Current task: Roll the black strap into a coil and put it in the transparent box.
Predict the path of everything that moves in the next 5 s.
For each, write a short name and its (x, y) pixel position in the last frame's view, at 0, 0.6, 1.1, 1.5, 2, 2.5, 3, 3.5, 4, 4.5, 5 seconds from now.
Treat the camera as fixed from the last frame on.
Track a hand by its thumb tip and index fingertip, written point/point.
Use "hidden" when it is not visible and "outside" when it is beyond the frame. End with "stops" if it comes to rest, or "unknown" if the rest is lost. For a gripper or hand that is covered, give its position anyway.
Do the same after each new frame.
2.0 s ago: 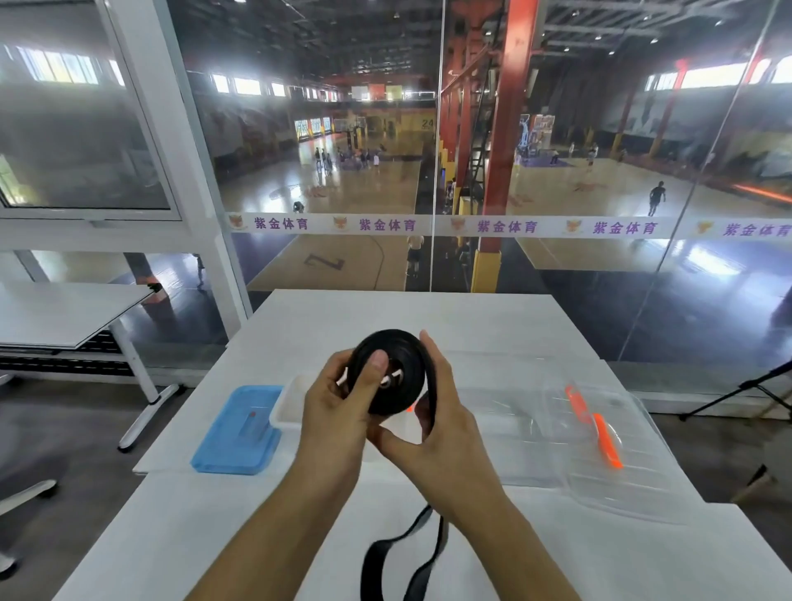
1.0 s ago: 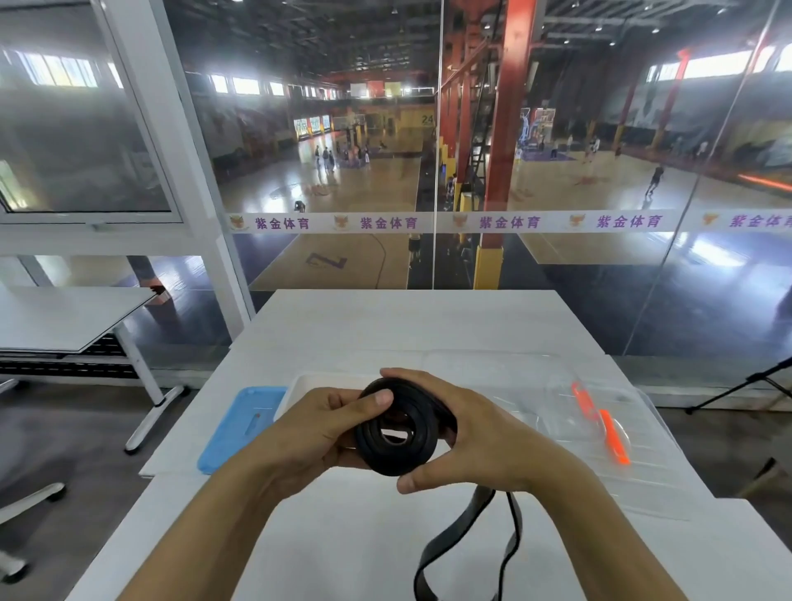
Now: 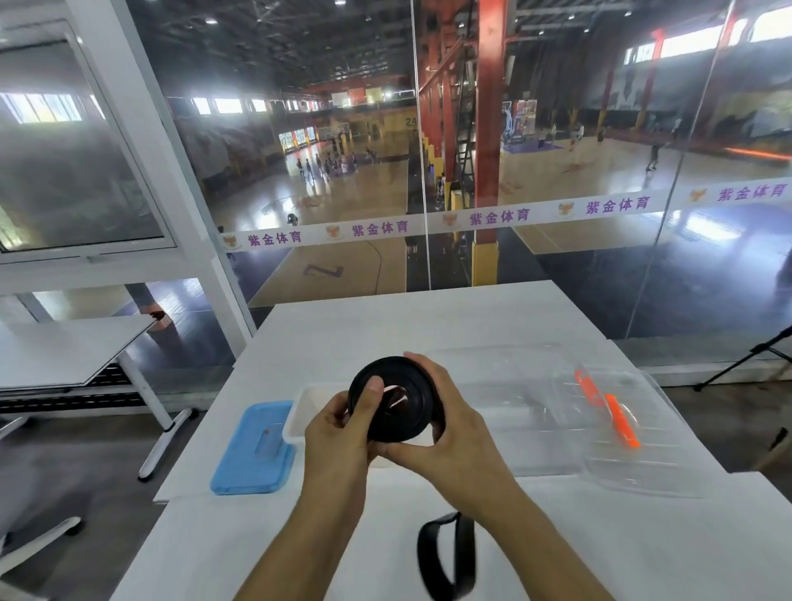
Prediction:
black strap: (392, 399) (385, 402) (394, 391) (385, 432) (378, 402) (372, 398) (348, 401) (427, 464) (493, 414) (485, 403) (475, 419)
left hand: (381, 383)/(384, 386) (375, 370)/(384, 366) (368, 366)/(381, 376) (396, 396)/(401, 389) (366, 368)/(364, 361) (345, 378)/(359, 386) (330, 378)/(341, 385) (407, 449)/(420, 451) (484, 410)/(479, 414) (481, 405)/(472, 404) (471, 424)/(464, 426)
right hand: (374, 448)/(400, 357) (408, 441)/(399, 342) (374, 445)/(397, 350) (398, 483)/(374, 375) (383, 452)/(383, 378) (362, 451)/(371, 362) (363, 449)/(351, 353) (429, 458)/(444, 415) (496, 404)/(505, 392) (487, 397)/(492, 386) (483, 408)/(484, 404)

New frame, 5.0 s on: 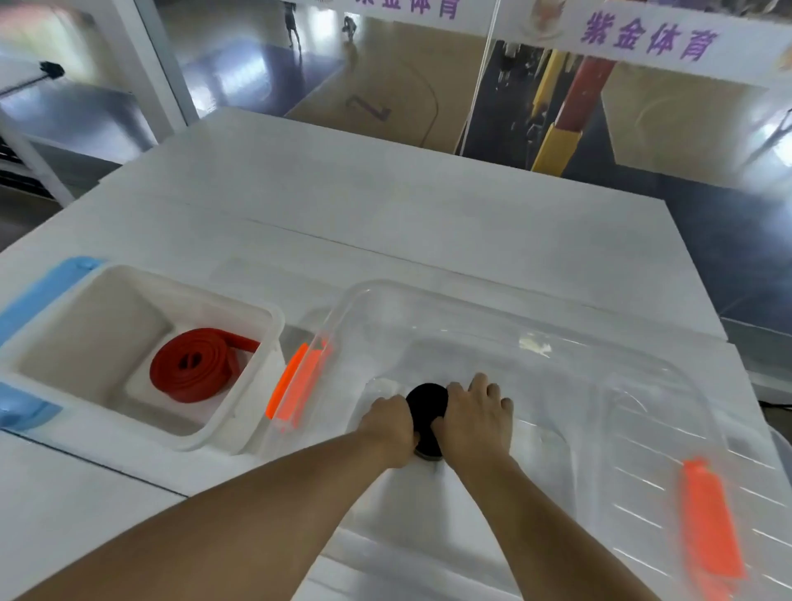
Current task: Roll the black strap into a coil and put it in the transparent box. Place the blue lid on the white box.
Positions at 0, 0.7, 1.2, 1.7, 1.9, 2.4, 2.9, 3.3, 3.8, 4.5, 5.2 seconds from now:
blue lid with orange handle: (31, 316) (31, 316) (31, 316) (31, 316) (31, 316) (31, 316) (30, 332) outside outside (15, 360) (194, 357)
left hand: (413, 434)/(402, 425) (410, 436)/(406, 405) (205, 518)/(231, 457) outside outside outside outside outside outside outside (12, 340)/(37, 292)
right hand: (446, 414)/(452, 404) (464, 420)/(468, 387) (384, 467)/(397, 400) outside outside outside outside outside outside (74, 364)/(105, 347) (191, 425)/(241, 382)

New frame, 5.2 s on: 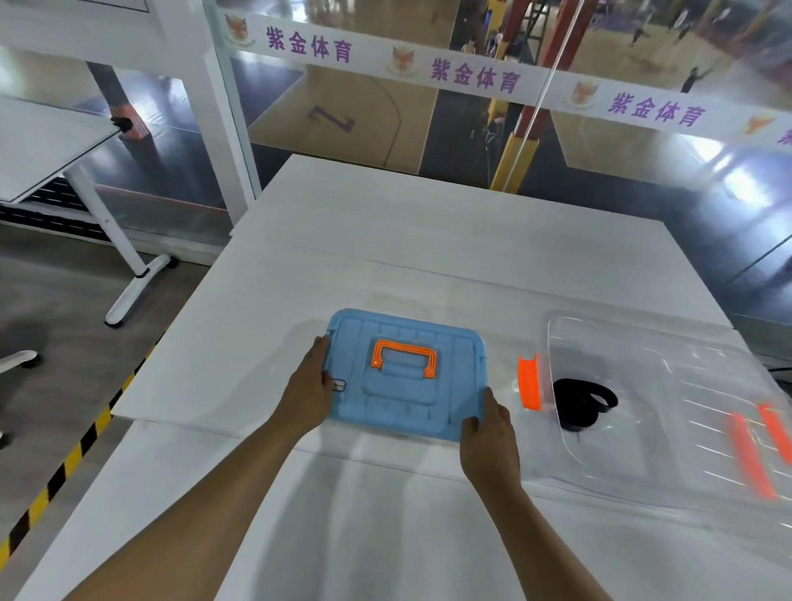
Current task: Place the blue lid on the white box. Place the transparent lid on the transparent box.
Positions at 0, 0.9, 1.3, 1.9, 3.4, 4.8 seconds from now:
blue lid with orange handle: (403, 374) (400, 367) (390, 360) stops
transparent lid with orange handle: (746, 455) (746, 455) (746, 455) (746, 455) outside (667, 391)
left hand: (323, 373)/(320, 337) (340, 371)/(332, 341) (402, 446)/(408, 411) (579, 557)/(582, 526) outside (627, 406)/(610, 405)
right hand: (474, 416)/(487, 386) (475, 407)/(492, 377) (477, 438)/(489, 399) (637, 572)/(638, 525) outside outside

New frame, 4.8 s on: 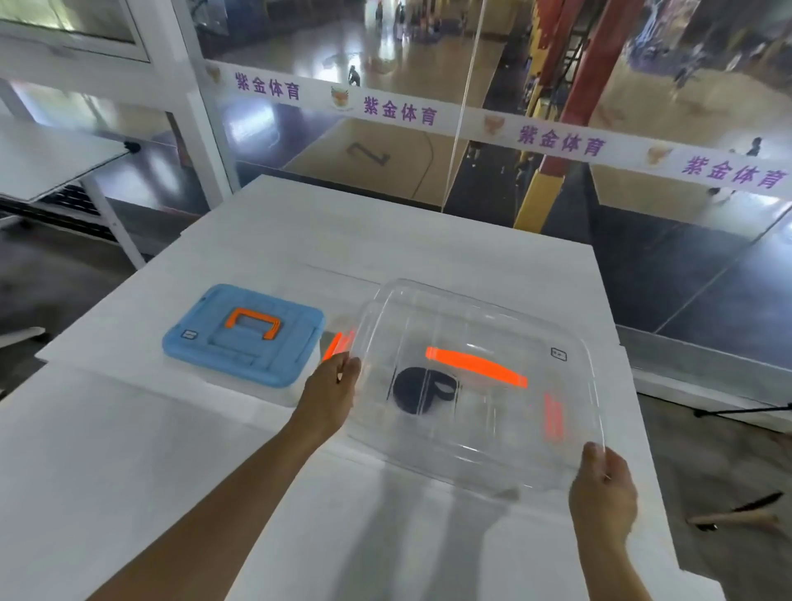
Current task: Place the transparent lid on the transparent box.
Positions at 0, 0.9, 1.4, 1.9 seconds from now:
transparent lid with orange handle: (476, 378) (444, 384) (445, 379) (447, 379)
left hand: (354, 359)/(358, 363) (335, 382)/(328, 358) (340, 359)/(331, 370) (345, 352)/(334, 354)
right hand: (599, 447)/(591, 450) (547, 445)/(567, 434) (550, 431)/(561, 433) (547, 417)/(567, 422)

